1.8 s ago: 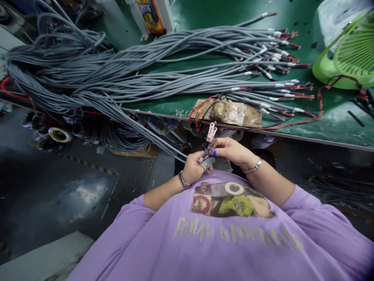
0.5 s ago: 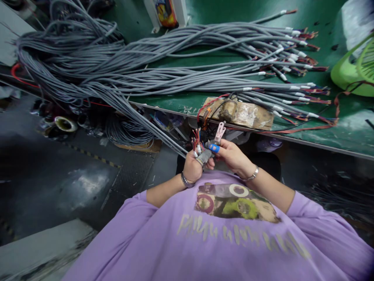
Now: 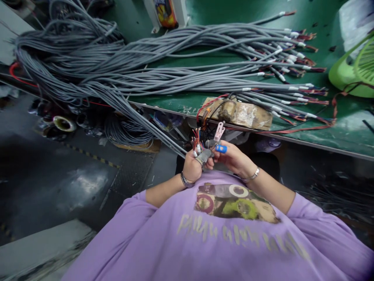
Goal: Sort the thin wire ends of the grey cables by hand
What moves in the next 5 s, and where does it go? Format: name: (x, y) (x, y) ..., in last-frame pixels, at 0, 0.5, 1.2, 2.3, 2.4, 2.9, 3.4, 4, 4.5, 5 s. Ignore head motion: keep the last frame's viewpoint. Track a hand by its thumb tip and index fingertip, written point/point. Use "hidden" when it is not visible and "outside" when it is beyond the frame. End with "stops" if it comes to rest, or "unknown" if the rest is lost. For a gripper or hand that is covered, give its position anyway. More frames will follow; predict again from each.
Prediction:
right hand: (216, 147)/(217, 150) (211, 147)/(218, 150) (231, 123)/(221, 136) (224, 125)/(219, 133) (227, 121)/(219, 133) (224, 118)/(216, 129) (232, 118)/(217, 132) (225, 121)/(217, 129) (230, 120)/(217, 131) (215, 148)/(218, 149)

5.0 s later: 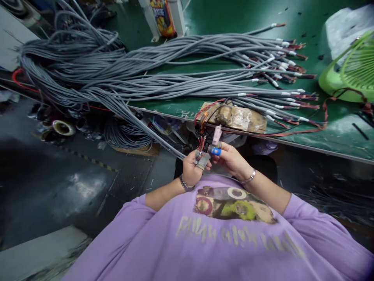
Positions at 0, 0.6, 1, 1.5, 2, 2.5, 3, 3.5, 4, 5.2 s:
left hand: (209, 156)/(208, 159) (208, 158)/(210, 157) (208, 156)/(211, 152) (211, 157)/(215, 152) (212, 154)/(215, 151) (209, 157)/(211, 155) (200, 146)/(204, 145) (200, 146)/(203, 145) (199, 145)/(204, 142) (210, 158)/(209, 162)
right hand: (212, 150)/(215, 152) (216, 141)/(217, 145) (224, 128)/(218, 140) (223, 121)/(215, 135) (224, 122)/(216, 137) (231, 123)/(217, 137) (228, 210)/(224, 210) outside outside/(177, 264) (219, 157)/(224, 157)

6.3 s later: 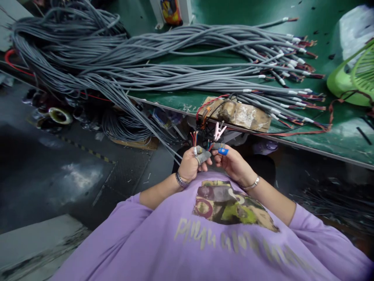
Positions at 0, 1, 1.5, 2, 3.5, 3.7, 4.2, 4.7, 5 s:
left hand: (211, 153)/(206, 157) (208, 150)/(206, 154) (209, 151)/(204, 155) (207, 151)/(202, 155) (214, 147)/(209, 150) (216, 147)/(209, 150) (216, 149)/(209, 152) (212, 151)/(207, 154) (212, 148)/(206, 151)
right hand: (218, 149)/(217, 149) (212, 151)/(215, 153) (209, 151)/(211, 148) (223, 140)/(227, 143) (228, 121)/(219, 133) (228, 115)/(213, 129) (230, 114)/(216, 129) (223, 123)/(216, 132) (223, 121)/(218, 132)

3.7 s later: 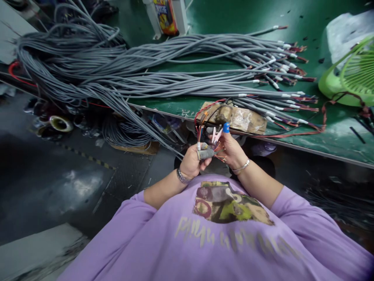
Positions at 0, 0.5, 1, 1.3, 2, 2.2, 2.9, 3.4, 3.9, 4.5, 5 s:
right hand: (225, 119)/(212, 133) (227, 118)/(214, 133) (221, 127)/(215, 136) (220, 125)/(216, 136) (226, 123)/(214, 135) (226, 123)/(214, 136) (223, 123)/(214, 133) (229, 123)/(215, 135) (224, 123)/(215, 135) stops

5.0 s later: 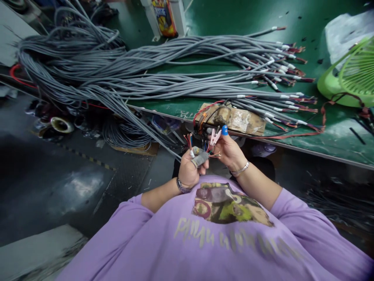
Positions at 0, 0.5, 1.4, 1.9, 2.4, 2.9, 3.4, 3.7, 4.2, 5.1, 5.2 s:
left hand: (207, 154)/(202, 157) (206, 151)/(202, 155) (206, 151)/(202, 157) (207, 151)/(203, 156) (209, 151)/(205, 156) (210, 156)/(204, 162) (212, 155)/(208, 159) (214, 159)/(209, 163) (211, 153)/(205, 159) (206, 152)/(204, 157) (208, 151)/(205, 157)
right hand: (223, 123)/(212, 133) (206, 148)/(206, 147) (204, 149)/(208, 152) (225, 126)/(212, 139) (221, 126)/(212, 135) (211, 150)/(212, 153) (215, 148)/(212, 151) (207, 152)/(211, 153) (219, 134)/(213, 143) (220, 135)/(218, 142) (224, 129)/(217, 139)

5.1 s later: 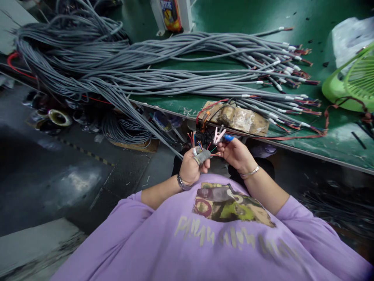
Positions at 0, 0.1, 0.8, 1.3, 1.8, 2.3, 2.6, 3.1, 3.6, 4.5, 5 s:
left hand: (209, 150)/(206, 155) (211, 149)/(207, 155) (213, 150)/(210, 156) (210, 145)/(207, 149) (211, 147)/(210, 151) (212, 147)/(209, 151) (211, 149)/(208, 153) (221, 162)/(214, 168) (217, 158)/(211, 163) (218, 160)/(215, 168) (210, 150)/(211, 157)
right hand: (224, 134)/(221, 141) (228, 128)/(219, 138) (232, 122)/(217, 135) (225, 124)/(216, 134) (225, 125)/(216, 132) (225, 123)/(216, 133) (230, 125)/(215, 137) (212, 152)/(213, 153) (215, 150)/(217, 153) (212, 153)/(214, 152) (216, 147)/(219, 151)

